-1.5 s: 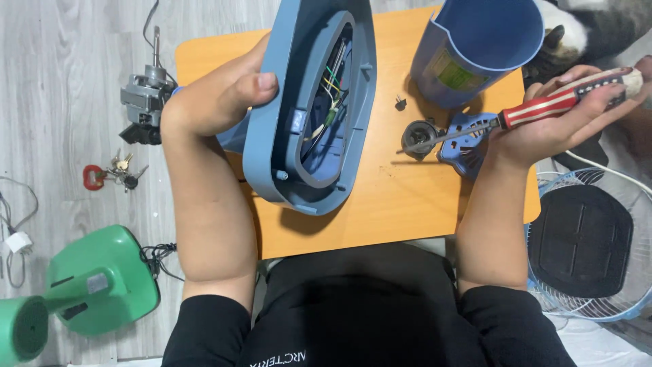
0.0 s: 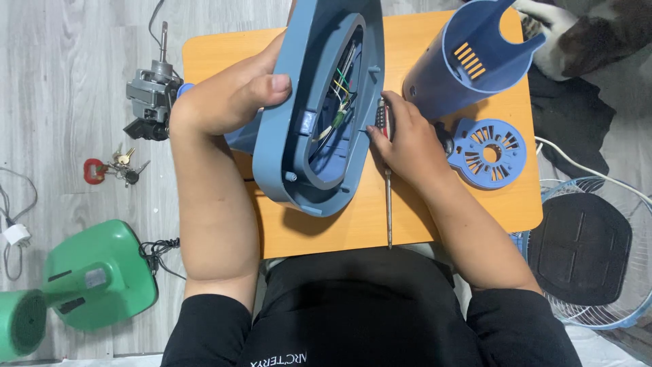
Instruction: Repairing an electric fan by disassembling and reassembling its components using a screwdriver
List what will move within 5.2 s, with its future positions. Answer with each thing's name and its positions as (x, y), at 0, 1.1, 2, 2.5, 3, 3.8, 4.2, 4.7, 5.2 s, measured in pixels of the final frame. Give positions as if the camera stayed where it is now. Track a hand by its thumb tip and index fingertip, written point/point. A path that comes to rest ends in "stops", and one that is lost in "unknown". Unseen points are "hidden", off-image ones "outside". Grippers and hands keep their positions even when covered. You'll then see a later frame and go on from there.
flag-patterned screwdriver: (387, 163) (398, 136) stops
black base cover plate: (578, 249) (580, 242) hidden hidden (489, 150) (346, 133) (321, 151) (322, 135) (334, 119)
blue fan base with stand: (321, 105) (329, 110) (323, 106) (326, 103) (319, 100) (300, 110) (287, 120) (266, 131) (268, 120)
left hand: (280, 90)/(315, 19) (279, 87)/(318, 35) (277, 90)/(313, 30) (284, 90)/(318, 16) (292, 95)/outside (296, 92)/outside (294, 95)/outside (268, 91)/outside (280, 91)/outside
right hand: (372, 129)/(385, 93) (525, 246)/(575, 242) unknown

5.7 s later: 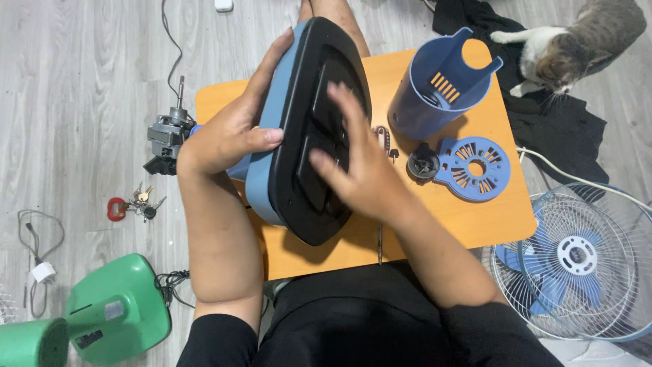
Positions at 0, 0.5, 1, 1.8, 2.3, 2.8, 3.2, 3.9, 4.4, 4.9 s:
black base cover plate: (318, 131) (317, 131) (316, 131) (328, 130) (321, 130) (320, 131) (361, 140) (439, 224) (474, 263) (443, 258)
blue fan base with stand: (265, 143) (266, 126) (265, 120) (276, 140) (271, 142) (272, 143) (289, 147) (286, 153) (295, 147) (296, 151)
left hand: (279, 140)/(287, 42) (273, 140)/(284, 40) (270, 140)/(283, 40) (275, 141)/(288, 45) (301, 153)/(294, 43) (297, 151)/(294, 43) (272, 124)/(290, 42) (283, 136)/(298, 62) (287, 131)/(300, 56) (287, 133)/(304, 59)
right hand: (312, 157)/(329, 92) (311, 203)/(324, 137) (303, 214)/(316, 139) (322, 212)/(333, 146) (319, 212)/(332, 145) (305, 246)/(315, 177) (381, 246)/(390, 200) unknown

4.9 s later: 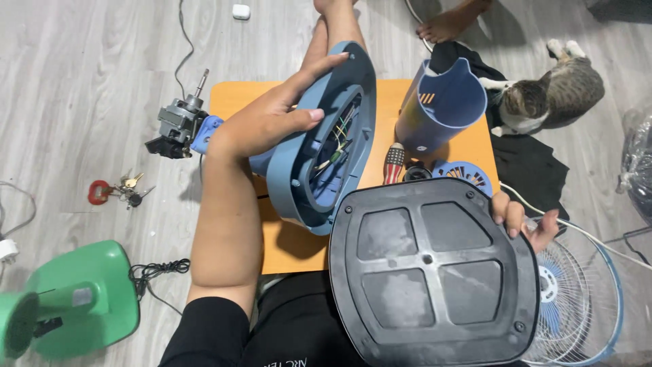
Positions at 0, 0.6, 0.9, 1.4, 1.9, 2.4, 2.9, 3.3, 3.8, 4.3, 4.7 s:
black base cover plate: (432, 267) (439, 284) (399, 286) (486, 222) (353, 165) (337, 135) stops
blue fan base with stand: (324, 141) (327, 142) (327, 133) (322, 140) (317, 135) (290, 157) (293, 152) (287, 156) (288, 156) (287, 155) (287, 162)
left hand: (322, 122)/(342, 61) (322, 118)/(346, 61) (321, 115)/(342, 57) (324, 113)/(344, 57) (322, 113)/(342, 57) (308, 94)/(330, 55) (319, 119)/(332, 58) (325, 102)/(336, 48) (332, 111)/(339, 52) (330, 109)/(341, 57) (323, 117)/(339, 53)
right hand: (559, 215)/(514, 237) (540, 190)/(479, 208) (527, 176)/(459, 186) (464, 115)/(413, 124) (400, 66)/(387, 69) (375, 60)/(372, 74) (371, 96)/(392, 70) (325, 205)/(351, 131) (323, 200)/(353, 145) (326, 201)/(342, 191) (313, 220)/(333, 156)

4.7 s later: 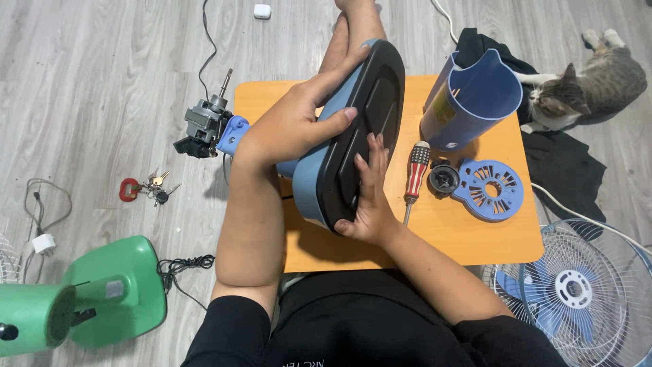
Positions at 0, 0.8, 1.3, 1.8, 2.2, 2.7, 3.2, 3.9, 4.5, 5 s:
flag-patterned screwdriver: (411, 196) (411, 196) (414, 191) (429, 192) (581, 243) (574, 213) (550, 201) (557, 205) (550, 207) (562, 203)
blue fan base with stand: (310, 163) (317, 144) (316, 143) (319, 145) stops
left hand: (347, 118)/(364, 53) (339, 155)/(362, 58) (338, 158)/(373, 75) (346, 143)/(378, 77) (350, 138)/(376, 79) (349, 134)/(377, 77) (353, 138)/(379, 77) stops
right hand: (333, 220)/(355, 156) (428, 199)/(429, 185) (394, 218)/(408, 208) (428, 227)/(436, 205) (555, 270)/(601, 226) (624, 254)/(621, 219) (587, 224)/(621, 203) (591, 232)/(593, 202) (590, 237)/(595, 203) (625, 258)/(600, 204)

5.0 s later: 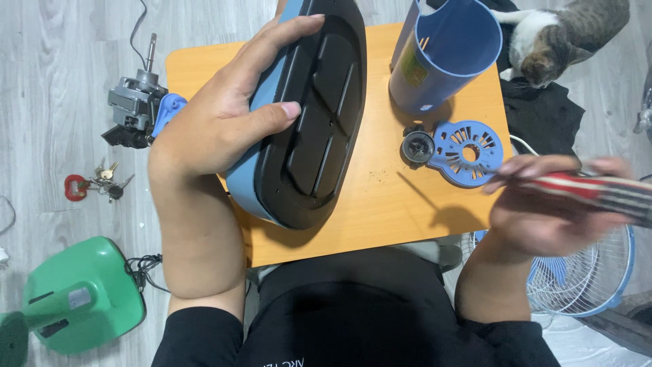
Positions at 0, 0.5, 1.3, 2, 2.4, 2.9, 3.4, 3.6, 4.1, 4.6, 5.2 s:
flag-patterned screwdriver: (550, 185) (549, 172) (546, 154) (545, 148) (542, 162) (525, 170) (540, 192) (516, 195) (413, 178) (407, 175) (473, 174)
black base cover plate: (313, 112) (329, 108) (330, 117) (331, 117) (330, 114) (329, 116) (324, 118) (322, 117) (319, 119) (319, 118) (316, 125)
blue fan base with stand: (253, 133) (263, 106) (268, 117) (272, 119) (273, 117) (272, 120) (269, 121) (267, 121) (265, 123) (266, 124) (258, 145)
round black knob: (417, 147) (417, 147) (417, 147) (417, 147) (417, 147) (417, 147) (417, 147) (417, 147) (418, 142) (394, 160) (394, 160)
black rubber foot with screw: hidden hidden hidden hidden hidden hidden (416, 162) (416, 162) hidden hidden (430, 179)
left hand: (288, 118)/(314, 29) (288, 120)/(317, 30) (304, 122)/(336, 74) (302, 138)/(344, 72) (297, 138)/(346, 79) (298, 139)/(345, 74) (295, 142)/(340, 80) (292, 141)/(339, 79) (289, 142)/(336, 80) (289, 142)/(336, 79) (304, 161)/(334, 137)

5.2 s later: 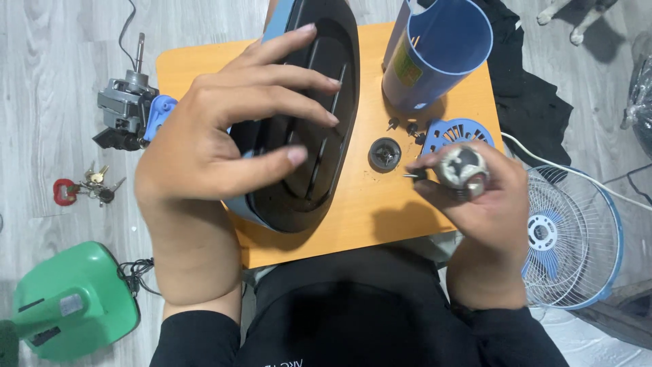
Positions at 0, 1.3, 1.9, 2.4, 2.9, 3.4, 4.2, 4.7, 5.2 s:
flag-patterned screwdriver: (461, 170) (502, 194) (502, 189) (493, 201) (499, 197) (496, 201) (464, 233) (463, 233) (469, 223)
black base cover plate: (304, 122) (302, 123) (310, 122) (310, 122) (307, 115) (307, 108) stops
blue fan base with stand: (244, 143) (248, 135) (255, 128) (255, 127) (251, 126) (250, 124) (246, 103) stops
black rubber foot with screw: (418, 174) (298, 101) (301, 106) (301, 108) (301, 115) (303, 116) (302, 122) stops
left hand: (292, 158)/(321, 134) (295, 109)/(304, 84) (295, 113)/(309, 86) (294, 114)/(310, 75) (294, 124)/(303, 108) (294, 127)/(294, 111) (288, 139)/(295, 111) (286, 142)/(295, 120) (287, 139)/(296, 116)
right hand: (414, 192)/(433, 164) (598, 215)/(599, 181) (602, 289)/(622, 205) (512, 211)/(593, 296) (580, 283)/(619, 243) (526, 210)/(592, 297) outside/(639, 321) (552, 358)/(636, 327) (570, 351)/(644, 296)

